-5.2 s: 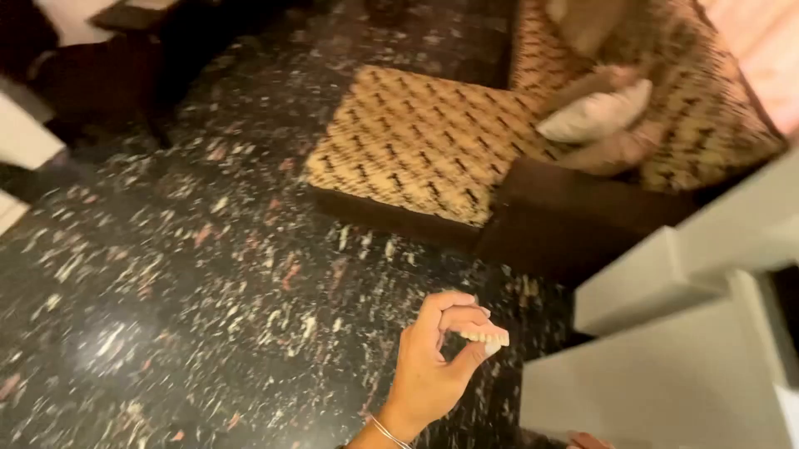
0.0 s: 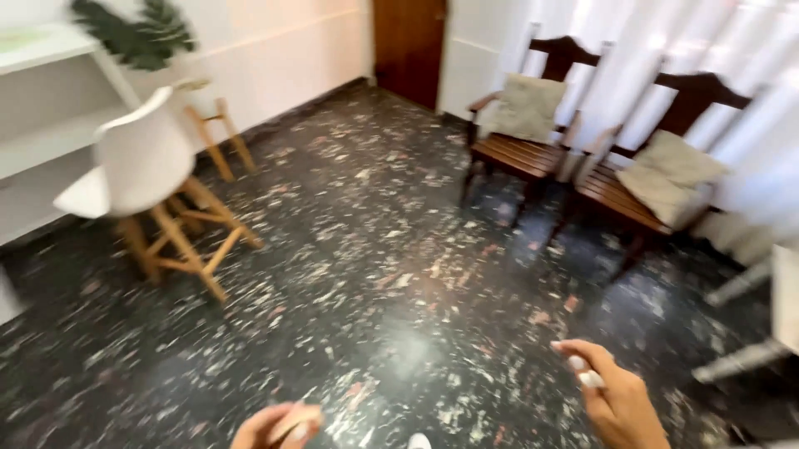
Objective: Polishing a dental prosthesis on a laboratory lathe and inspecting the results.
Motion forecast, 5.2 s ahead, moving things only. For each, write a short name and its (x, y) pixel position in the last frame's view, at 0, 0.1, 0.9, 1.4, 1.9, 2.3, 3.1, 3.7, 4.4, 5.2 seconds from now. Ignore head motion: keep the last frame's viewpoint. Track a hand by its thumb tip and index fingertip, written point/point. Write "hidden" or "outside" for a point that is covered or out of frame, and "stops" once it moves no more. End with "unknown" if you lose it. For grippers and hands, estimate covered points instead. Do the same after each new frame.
pink denture with white teeth: (297, 419) (277, 368) outside outside outside outside outside outside outside outside
small white-handled brush: (589, 379) (532, 333) outside outside outside outside outside outside outside outside
left hand: (309, 432)/(292, 409) (286, 373)/(265, 353) outside outside outside outside outside outside outside outside
right hand: (583, 374)/(561, 350) (520, 328)/(506, 313) outside outside outside outside outside outside outside outside

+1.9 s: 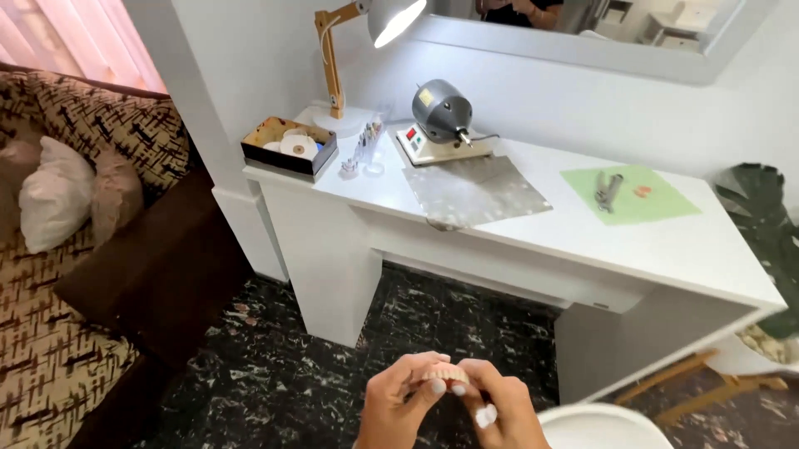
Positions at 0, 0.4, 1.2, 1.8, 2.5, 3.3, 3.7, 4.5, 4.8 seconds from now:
pink denture with white teeth: (444, 374) (474, 221) (472, 166) (471, 163) (473, 155) stops
small white-handled brush: (486, 414) (492, 234) (492, 147) (489, 142) (490, 147) stops
left hand: (441, 375)/(447, 361) (468, 220)/(475, 223) (472, 175)/(472, 177) (472, 175)/(468, 175) (477, 154)/(472, 150) (474, 146)/(471, 145) stops
right hand: (467, 387)/(458, 380) (478, 224)/(470, 222) (481, 152)/(479, 154) (479, 150)/(480, 148) (479, 159)/(480, 158) stops

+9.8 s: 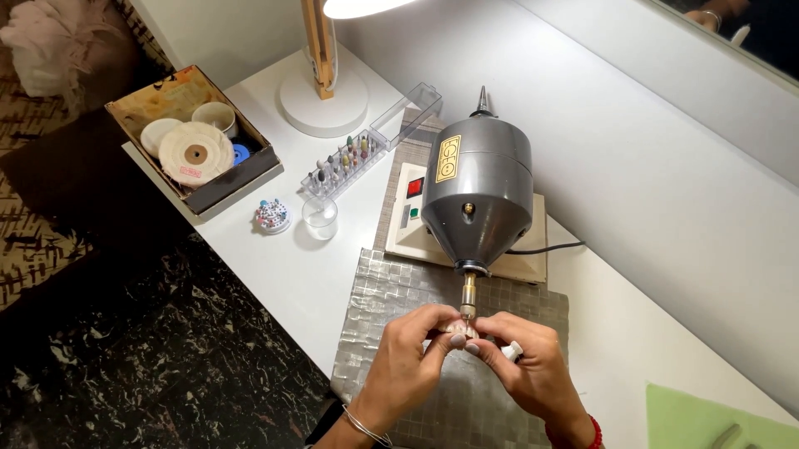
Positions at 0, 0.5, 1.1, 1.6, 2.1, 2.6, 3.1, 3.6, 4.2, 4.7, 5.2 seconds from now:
small white-handled brush: (511, 352) (509, 355) (508, 355) (511, 353) (512, 357) (509, 354) (510, 354) (511, 354) (487, 337) (476, 330) (486, 324)
left hand: (458, 330)/(462, 324) (452, 334)/(459, 329) (455, 335)/(459, 328) (456, 332)/(460, 327) (457, 335)/(461, 329) (454, 336)/(461, 329) (457, 334)/(462, 328) (457, 334)/(461, 332) (445, 346)/(457, 340) (444, 338)/(446, 334) (451, 331)/(456, 320)
right hand: (471, 340)/(470, 333) (469, 343)/(469, 336) (467, 345)/(469, 335) (470, 342)/(470, 334) (470, 345)/(471, 336) (469, 346)/(470, 336) (470, 344)/(470, 335) (471, 344)/(473, 334) (493, 332)/(489, 343) (483, 326)/(489, 344) (492, 322)/(499, 334)

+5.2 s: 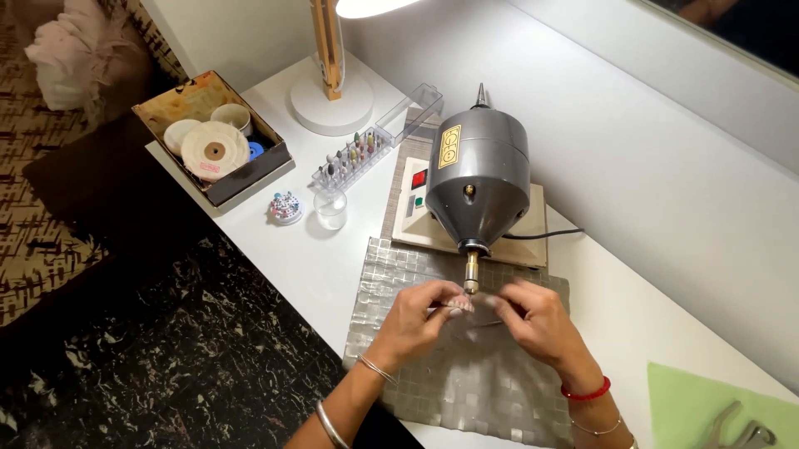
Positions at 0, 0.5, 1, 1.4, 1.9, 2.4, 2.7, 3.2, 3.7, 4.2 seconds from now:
small white-handled brush: (489, 303) (508, 322) (521, 323) stops
right hand: (494, 300)/(502, 313) (477, 317)/(479, 308) stops

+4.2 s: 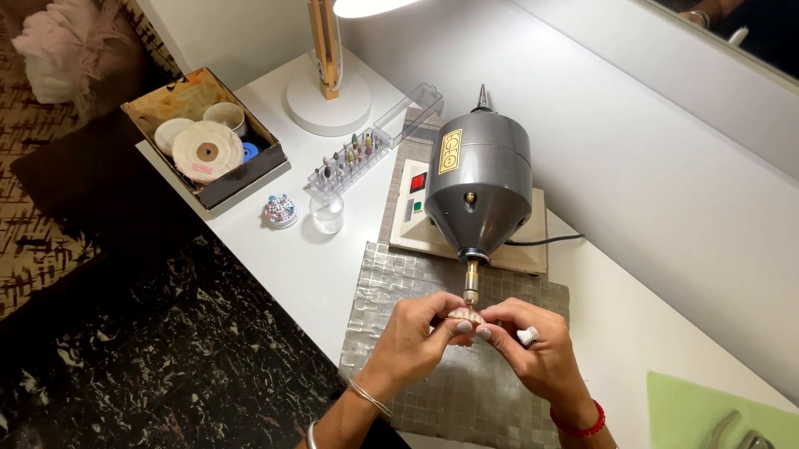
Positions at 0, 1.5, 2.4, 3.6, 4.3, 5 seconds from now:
small white-handled brush: (527, 335) (525, 335) (522, 335) (485, 316) (493, 311) (495, 322)
left hand: (468, 321)/(468, 316) (469, 322)/(466, 318) (465, 322)/(465, 319) (450, 325)/(452, 322) (466, 330)/(466, 321) (465, 327)/(471, 315)
right hand: (481, 327)/(478, 323) (482, 327)/(479, 321) (479, 328)/(477, 325) (492, 313)/(496, 330) (498, 309)/(507, 326) (486, 339)/(482, 324)

